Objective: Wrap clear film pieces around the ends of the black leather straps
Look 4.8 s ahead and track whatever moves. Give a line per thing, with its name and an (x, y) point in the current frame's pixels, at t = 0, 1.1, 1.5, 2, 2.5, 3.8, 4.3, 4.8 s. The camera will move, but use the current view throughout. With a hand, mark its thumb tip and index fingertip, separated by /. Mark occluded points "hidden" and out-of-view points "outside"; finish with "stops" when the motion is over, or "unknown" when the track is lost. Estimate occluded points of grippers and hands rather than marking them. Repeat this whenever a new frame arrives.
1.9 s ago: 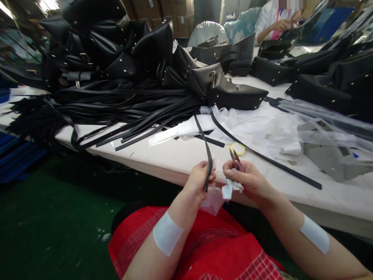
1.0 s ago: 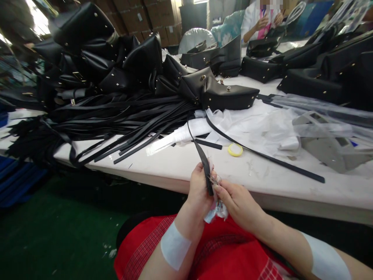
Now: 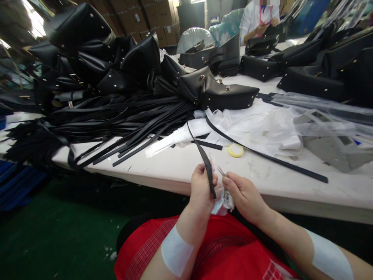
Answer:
black leather strap: (203, 154) (202, 156) (199, 155) (202, 153) (191, 155) stops
small thread snips: (223, 173) (231, 184) (238, 181) (235, 184) (233, 187) (231, 190) (229, 184) (228, 181)
crumpled white cloth: (226, 202) (229, 204) (232, 202) (231, 200) (232, 205) (231, 209) (226, 202) (228, 202)
clear film sleeve: (218, 191) (212, 204) (210, 207) (211, 208) (209, 206) stops
left hand: (215, 160)/(210, 169) (211, 167)/(207, 169) (221, 173)/(211, 167) (225, 175)/(214, 167) (209, 179)/(207, 169) (211, 176)/(206, 168) (212, 174)/(205, 166) (212, 173)/(203, 164)
right hand: (222, 179)/(228, 193) (224, 191)/(220, 193) (229, 189)/(222, 190) (232, 189)/(236, 197) (228, 193)/(237, 198) (227, 194)/(238, 202) (226, 189)/(232, 194) (225, 186)/(230, 194)

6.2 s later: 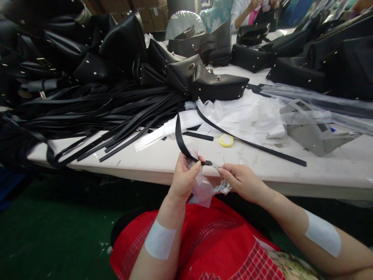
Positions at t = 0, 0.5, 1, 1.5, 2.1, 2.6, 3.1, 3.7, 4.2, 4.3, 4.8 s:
small thread snips: (217, 167) (216, 169) (218, 167) (217, 164) (217, 170) (216, 170) (216, 168) (216, 166) (225, 166) (223, 169) (217, 169)
crumpled white cloth: (224, 187) (224, 188) (224, 187) (223, 185) (223, 189) (224, 189) (224, 187) (221, 184) (226, 179) stops
right hand: (218, 170)/(225, 182) (216, 171)/(224, 183) (219, 171)/(227, 181) (218, 170)/(226, 180) (218, 174)/(226, 183) (217, 172)/(224, 183) (217, 170)/(223, 182) (217, 167)/(221, 179) (223, 172)/(229, 172) (221, 175)/(228, 175) (219, 174)/(226, 175)

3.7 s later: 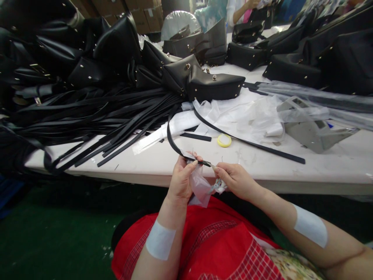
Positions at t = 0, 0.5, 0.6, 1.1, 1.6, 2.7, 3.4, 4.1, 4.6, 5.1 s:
black leather strap: (173, 144) (176, 147) (175, 148) (181, 148) (178, 146) (170, 149) (160, 160) (160, 146) stops
small thread snips: (214, 167) (223, 166) (221, 170) (216, 170) (226, 161) (303, 102) hidden hidden hidden hidden
crumpled white cloth: (220, 186) (224, 180) (224, 182) (226, 179) (227, 177) hidden hidden hidden hidden hidden
clear film sleeve: (200, 188) (200, 193) (200, 194) (200, 194) (200, 194) (186, 190) (165, 227) (153, 203) (158, 205) (157, 207)
left hand: (200, 162)/(193, 156) (201, 157)/(194, 157) (200, 157)/(194, 157) (205, 160)/(200, 159) (205, 160)/(199, 158) (191, 162)/(187, 161) (169, 188)/(173, 188) (157, 191)/(159, 196) (162, 189)/(163, 190) (159, 191)/(163, 194)
right hand: (214, 168)/(219, 181) (220, 173)/(227, 173) (219, 176)/(227, 175) (217, 175)/(224, 176) (227, 167)/(233, 171) (308, 98)/(306, 97) (156, 159)/(162, 166) (158, 132)/(159, 141) (160, 132)/(158, 141) (156, 141)/(157, 149)

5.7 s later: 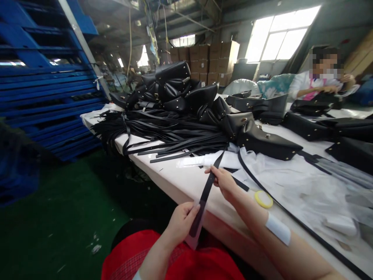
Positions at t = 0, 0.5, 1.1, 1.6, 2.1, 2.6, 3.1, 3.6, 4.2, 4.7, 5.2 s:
black leather strap: (213, 173) (196, 177) (188, 177) (187, 177) (188, 186) (191, 196) (193, 189) (196, 185) (197, 184) (195, 182) (210, 190)
black leather strap: (283, 208) (283, 208) (283, 208) (271, 196) (288, 206) (263, 205) (237, 175) (239, 167) (224, 178) (214, 180) (218, 184)
clear film sleeve: (195, 227) (205, 225) (184, 228) (183, 229) (184, 235) (189, 240) (193, 229) (198, 223) (199, 228) (197, 223) (191, 248)
left hand: (200, 204)/(198, 219) (198, 198)/(200, 209) (190, 198)/(187, 201) (189, 194)/(189, 200) (187, 201)/(188, 208) (204, 223)/(195, 216) (206, 217)/(195, 214) (208, 210)/(200, 207) (207, 208)/(202, 205) (205, 206)/(202, 200) (206, 210)/(210, 216)
right hand: (207, 169)/(203, 177) (198, 181)/(197, 185) (216, 171)/(216, 165) (251, 173)/(255, 175) (291, 212)/(288, 210) (252, 190)/(246, 192) (231, 166)/(225, 172) (230, 162)/(225, 169) (219, 169)/(214, 179) (200, 191)/(198, 200) (211, 176)/(202, 186)

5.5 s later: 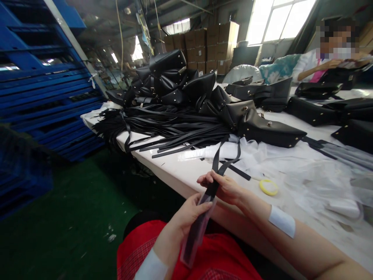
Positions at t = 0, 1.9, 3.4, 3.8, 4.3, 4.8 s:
black leather strap: (213, 185) (226, 165) (213, 178) (210, 181) (317, 173) outside
black leather strap: (221, 172) (234, 152) (222, 169) (214, 172) (319, 172) outside
clear film sleeve: (196, 231) (212, 211) (204, 214) (202, 216) (322, 197) outside
left hand: (214, 203)/(211, 201) (214, 190)/(217, 207) (205, 192)/(209, 205) (207, 192)/(208, 206) unknown

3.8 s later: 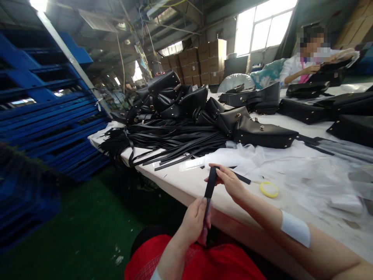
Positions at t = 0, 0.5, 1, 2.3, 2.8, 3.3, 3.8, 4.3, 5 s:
black leather strap: (210, 187) (306, 170) outside hidden hidden hidden hidden hidden hidden
black leather strap: (213, 178) (307, 169) outside hidden hidden hidden hidden hidden hidden
clear film sleeve: (205, 222) (312, 192) outside hidden hidden hidden hidden hidden hidden
clear film sleeve: hidden hidden hidden hidden (233, 162) (224, 168) (161, 205) (225, 231) (224, 217)

